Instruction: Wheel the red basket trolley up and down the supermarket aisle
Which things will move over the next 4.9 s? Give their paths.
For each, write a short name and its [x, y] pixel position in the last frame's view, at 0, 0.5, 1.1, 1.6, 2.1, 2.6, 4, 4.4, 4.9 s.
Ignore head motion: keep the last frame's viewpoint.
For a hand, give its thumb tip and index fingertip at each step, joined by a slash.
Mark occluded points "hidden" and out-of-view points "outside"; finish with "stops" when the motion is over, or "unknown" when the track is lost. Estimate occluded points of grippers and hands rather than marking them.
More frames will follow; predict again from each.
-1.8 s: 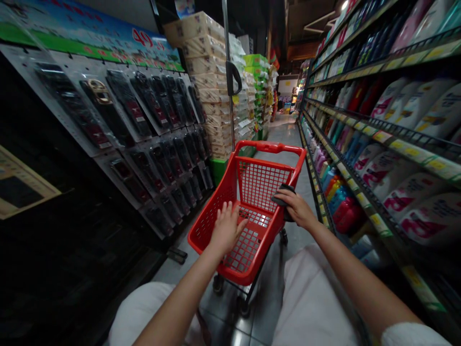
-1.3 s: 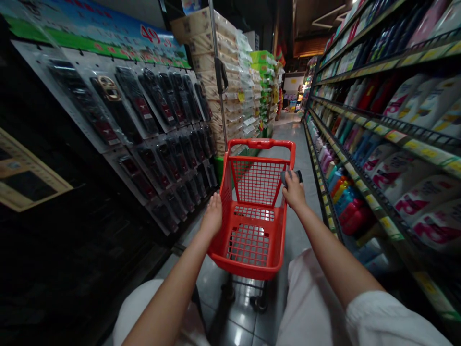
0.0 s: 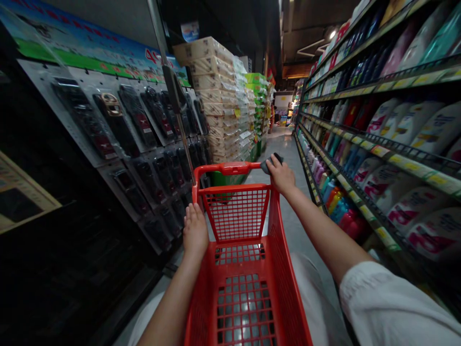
dark grey cleaning cloth: [272, 163] [273, 165] [237, 162] [226, 169] [226, 186] [224, 190] [273, 166] [250, 163] [224, 167]
right hand: [271, 175]/[265, 163] [273, 170]/[272, 158] [240, 164]/[238, 162] [225, 175]/[217, 174] [225, 191]/[217, 183] [222, 191]/[215, 185] [276, 171]/[271, 164] [247, 162]/[248, 164] [212, 166]/[213, 165]

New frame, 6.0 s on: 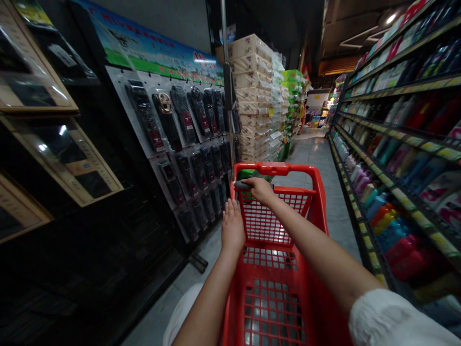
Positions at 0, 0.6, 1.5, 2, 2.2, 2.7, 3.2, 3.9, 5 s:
dark grey cleaning cloth: [245, 185] [238, 193] [285, 184] [268, 169] [262, 163] [272, 168] [290, 167] [313, 169] [314, 185]
right hand: [250, 187]/[239, 181] [245, 196]/[233, 194] [290, 190]/[278, 183] unknown

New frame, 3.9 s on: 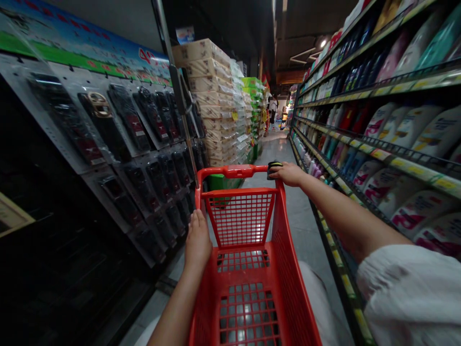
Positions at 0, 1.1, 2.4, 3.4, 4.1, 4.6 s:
dark grey cleaning cloth: [275, 170] [277, 185] [213, 173] [207, 210] [192, 147] [174, 67]
right hand: [277, 176]/[268, 179] [280, 192]/[273, 179] [209, 177]/[199, 171] [208, 217]/[194, 213] [193, 162]/[182, 144] [177, 87]/[167, 53]

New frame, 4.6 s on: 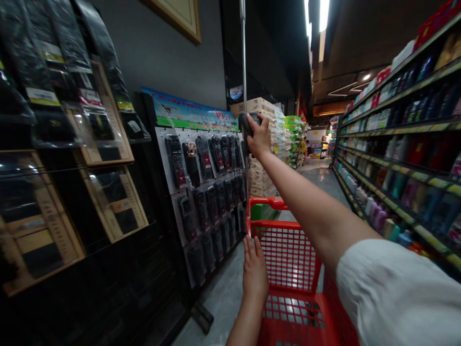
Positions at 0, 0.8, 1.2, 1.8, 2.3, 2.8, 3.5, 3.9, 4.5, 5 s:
red basket trolley: [288, 293] [290, 298] [294, 303] [296, 303] [295, 297] [291, 292] stops
dark grey cleaning cloth: [249, 123] [248, 170] [255, 214] [285, 220] [286, 224] [309, 237] [309, 239] [303, 237] [310, 252] [311, 241]
left hand: [252, 267]/[255, 239] [254, 272]/[256, 238] [256, 265]/[251, 237] [254, 260]/[253, 239] [256, 253]/[253, 234] [256, 254]/[255, 235] [258, 259]/[255, 235] stops
right hand: [248, 135]/[246, 116] [250, 182]/[240, 171] [261, 221]/[247, 216] [289, 232]/[276, 219] [289, 237]/[273, 226] [304, 256]/[301, 234] [306, 256]/[302, 234] [298, 252]/[296, 232] [307, 254]/[323, 246] [308, 248]/[320, 235]

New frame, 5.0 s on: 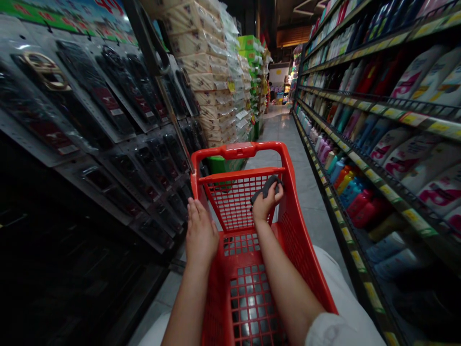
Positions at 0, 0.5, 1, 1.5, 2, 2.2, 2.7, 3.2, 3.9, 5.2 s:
dark grey cleaning cloth: [266, 189] [223, 193] [235, 228] [228, 195] [246, 196] [236, 199] [236, 208] [233, 214] [255, 194] [262, 212]
right hand: [263, 196]/[274, 182] [224, 208]/[217, 191] [233, 236]/[221, 231] [234, 211]/[219, 198] [242, 209]/[241, 191] [242, 216]/[230, 201] [241, 223]/[231, 208] [238, 227]/[227, 213] [255, 206]/[250, 190] [261, 212]/[279, 205]

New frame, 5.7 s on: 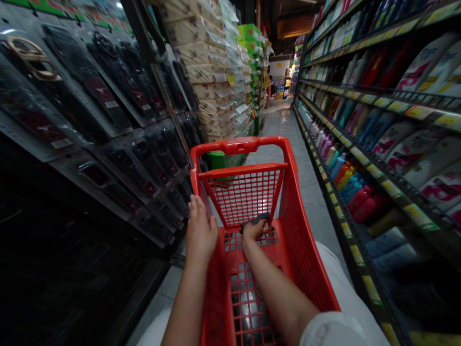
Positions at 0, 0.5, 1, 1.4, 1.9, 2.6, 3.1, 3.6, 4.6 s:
dark grey cleaning cloth: [255, 210] [246, 214] [223, 188] [232, 227] [238, 216] [236, 227] [208, 209] [203, 203] [214, 222]
left hand: [212, 216]/[199, 193] [209, 215]/[199, 194] [205, 222]/[198, 195] [205, 221]/[198, 196] [205, 221]/[198, 196] [207, 217]/[198, 195] [201, 209]/[197, 196] [189, 207]/[197, 196] [191, 205]/[198, 195]

